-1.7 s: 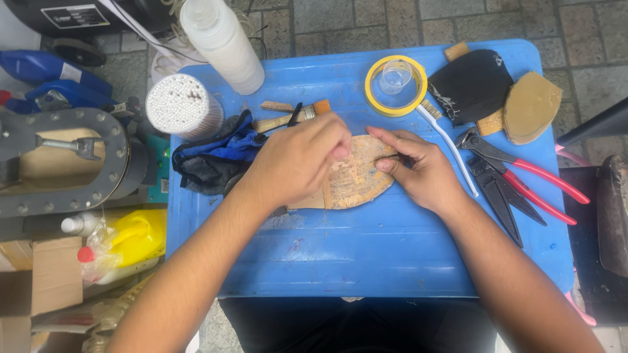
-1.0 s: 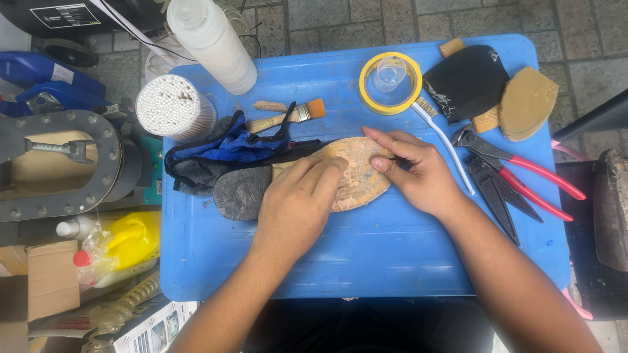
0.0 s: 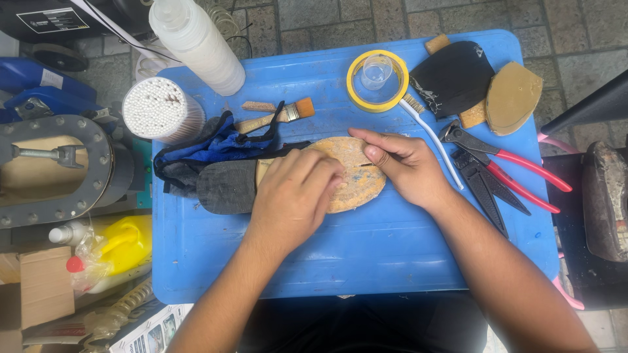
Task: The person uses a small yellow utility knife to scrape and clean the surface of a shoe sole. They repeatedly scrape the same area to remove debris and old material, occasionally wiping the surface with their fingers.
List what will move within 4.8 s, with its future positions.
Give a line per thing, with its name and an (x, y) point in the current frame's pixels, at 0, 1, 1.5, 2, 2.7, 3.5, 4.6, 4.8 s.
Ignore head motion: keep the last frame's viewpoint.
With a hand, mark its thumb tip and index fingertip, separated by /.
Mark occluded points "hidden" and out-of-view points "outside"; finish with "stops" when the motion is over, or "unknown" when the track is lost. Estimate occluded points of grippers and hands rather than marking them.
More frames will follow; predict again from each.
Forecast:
small yellow utility knife: hidden (442, 182) (436, 204) (390, 190) (387, 191) (381, 184) (385, 188) (395, 191)
left hand: (339, 184)/(336, 173) (340, 223)/(343, 133) (339, 231)/(347, 139) (342, 228)/(356, 137) (339, 226)/(354, 138) (344, 220)/(356, 135) stops
right hand: (366, 151)/(354, 132) (430, 185)/(437, 166) (430, 208)/(427, 196) (389, 196)/(383, 185) (382, 198)/(383, 193) (389, 194)/(377, 183) (381, 196)/(389, 192) (376, 197)/(383, 190)

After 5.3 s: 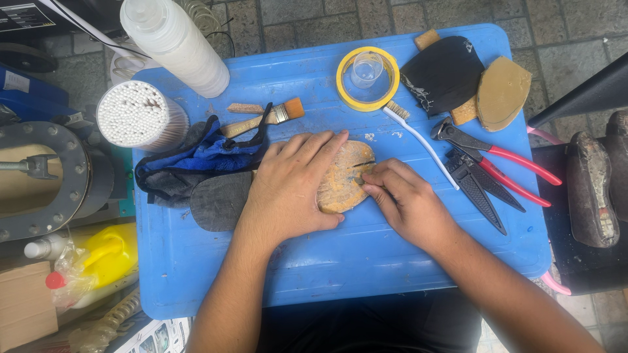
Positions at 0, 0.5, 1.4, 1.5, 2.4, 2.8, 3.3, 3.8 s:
small yellow utility knife: (375, 182) (374, 184) (371, 181) (372, 180) (367, 179) (374, 181) (369, 179) (396, 163)
left hand: (334, 219)/(342, 132) (335, 220)/(343, 132) (336, 221)/(343, 133) (337, 221)/(342, 133) (335, 221)/(346, 134) (336, 225)/(346, 135) (338, 222)/(347, 136) (348, 190)/(353, 164)
right hand: (366, 188)/(366, 179) (363, 192)/(363, 182) (363, 192)/(363, 181) (363, 188)/(363, 179) (362, 184)/(362, 174) (365, 186)/(366, 177) (368, 181)/(363, 174) (384, 163)/(390, 158)

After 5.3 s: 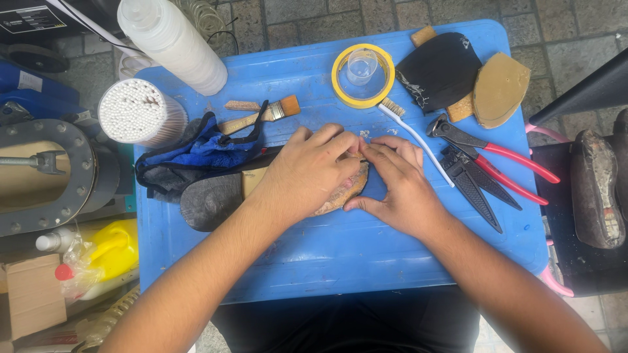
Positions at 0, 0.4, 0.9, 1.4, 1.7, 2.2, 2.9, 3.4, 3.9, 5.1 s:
small yellow utility knife: hidden hidden hidden (395, 166) (395, 166) (395, 166) (394, 165) (384, 174) (353, 171) (352, 179)
left hand: (349, 182)/(349, 170) (354, 179)/(350, 164) (323, 167)/(332, 143) (313, 159)/(301, 140) (311, 159)/(300, 143) (311, 159)/(296, 142) (312, 167)/(318, 134) (314, 174)/(315, 139) stops
right hand: (347, 213)/(360, 145) (346, 213)/(361, 149) (350, 190)/(356, 142) (340, 185)/(342, 164) (332, 177)/(335, 166) (343, 174)/(327, 165) (386, 176)/(390, 155) (385, 172)/(384, 167) (352, 173)/(343, 161) (343, 183)/(345, 170)

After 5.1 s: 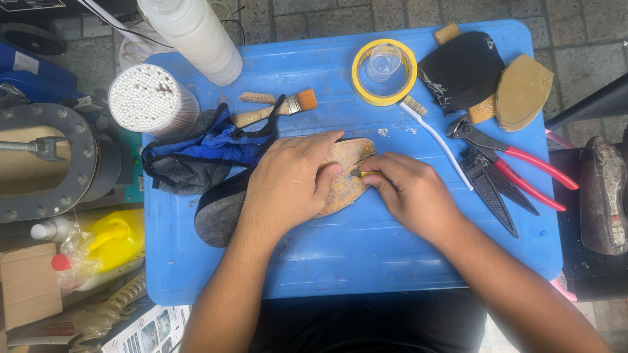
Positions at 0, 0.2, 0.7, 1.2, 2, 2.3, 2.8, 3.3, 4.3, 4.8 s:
small yellow utility knife: (370, 175) (368, 176) (367, 179) (370, 170) (373, 170) (368, 176) (374, 174) (399, 147) hidden hidden
left hand: (339, 168)/(340, 132) (338, 166)/(340, 133) (337, 166)/(340, 133) (339, 167)/(341, 131) (340, 166)/(342, 131) (341, 166)/(343, 131) (339, 168)/(343, 129) (358, 187)/(355, 173) (349, 176)/(343, 159) (355, 181)/(348, 151)
right hand: (364, 178)/(366, 165) (365, 176)/(362, 167) (362, 186)/(356, 178) (369, 172)/(362, 166) (371, 172)/(366, 167) (368, 175)/(360, 170) (371, 178)/(369, 173) (393, 154)/(395, 142) (353, 182)/(356, 128) (356, 182)/(356, 134)

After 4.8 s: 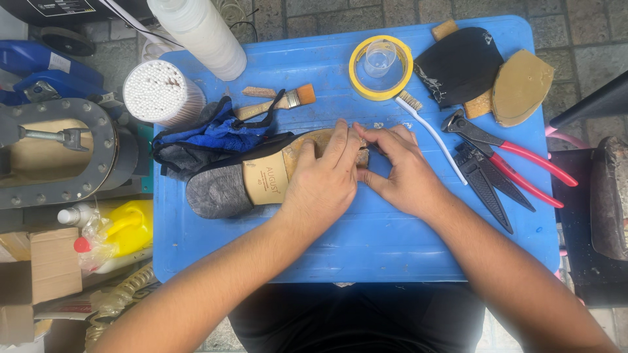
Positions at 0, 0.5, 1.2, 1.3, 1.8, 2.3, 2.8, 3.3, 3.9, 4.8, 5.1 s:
left hand: (354, 175)/(348, 146) (337, 167)/(328, 153) (344, 174)/(335, 154) (354, 173)/(334, 143) (328, 150)/(320, 144) (348, 177)/(337, 168) (333, 164)/(327, 146) (347, 174)/(344, 158) (342, 166)/(343, 152) (343, 156)/(344, 146) (343, 159)/(346, 147)
right hand: (356, 177)/(357, 129) (352, 177)/(355, 128) (355, 179)/(355, 129) (354, 180)/(356, 129) (353, 179)/(356, 130) (355, 179)/(355, 130) (355, 178)/(356, 131) (362, 169)/(363, 146) (368, 157)/(367, 153) (370, 167)/(367, 157) (380, 163)/(361, 149)

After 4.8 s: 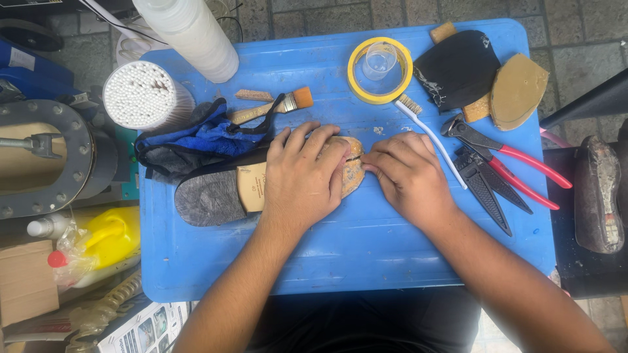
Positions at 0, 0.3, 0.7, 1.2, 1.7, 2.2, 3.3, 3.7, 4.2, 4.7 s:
left hand: (340, 159)/(341, 149) (340, 162)/(343, 149) (341, 157)/(344, 149) (351, 173)/(348, 155) (363, 169)/(364, 144) (364, 167)/(369, 142) (305, 151)/(307, 140) (292, 153)/(308, 138) (291, 151)/(301, 136) (329, 168)/(324, 156)
right hand: (367, 169)/(365, 159) (376, 164)/(357, 151) (370, 164)/(359, 158) (380, 157)/(380, 150) (370, 173)/(368, 143) (364, 177)/(369, 150) (354, 155)/(363, 150) (363, 153)/(368, 150) (385, 142)/(393, 132) (373, 143)/(379, 141)

